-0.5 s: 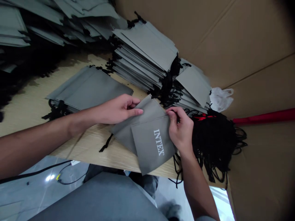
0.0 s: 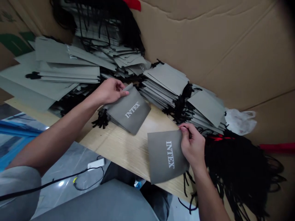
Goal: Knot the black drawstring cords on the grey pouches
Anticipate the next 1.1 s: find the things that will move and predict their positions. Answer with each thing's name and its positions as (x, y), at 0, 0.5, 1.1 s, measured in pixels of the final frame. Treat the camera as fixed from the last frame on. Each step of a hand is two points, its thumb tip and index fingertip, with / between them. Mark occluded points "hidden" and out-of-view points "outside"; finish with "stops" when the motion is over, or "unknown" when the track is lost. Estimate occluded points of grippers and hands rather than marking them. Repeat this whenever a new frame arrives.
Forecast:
grey INTEX pouch with black drawstring: (130, 110) (129, 107) (147, 109)
grey INTEX pouch: (167, 155) (167, 167) (157, 172)
left hand: (130, 95)/(126, 93) (130, 81)/(130, 74) (130, 104)/(116, 108)
right hand: (183, 127)/(179, 128) (169, 133)/(169, 124) (158, 119)/(159, 125)

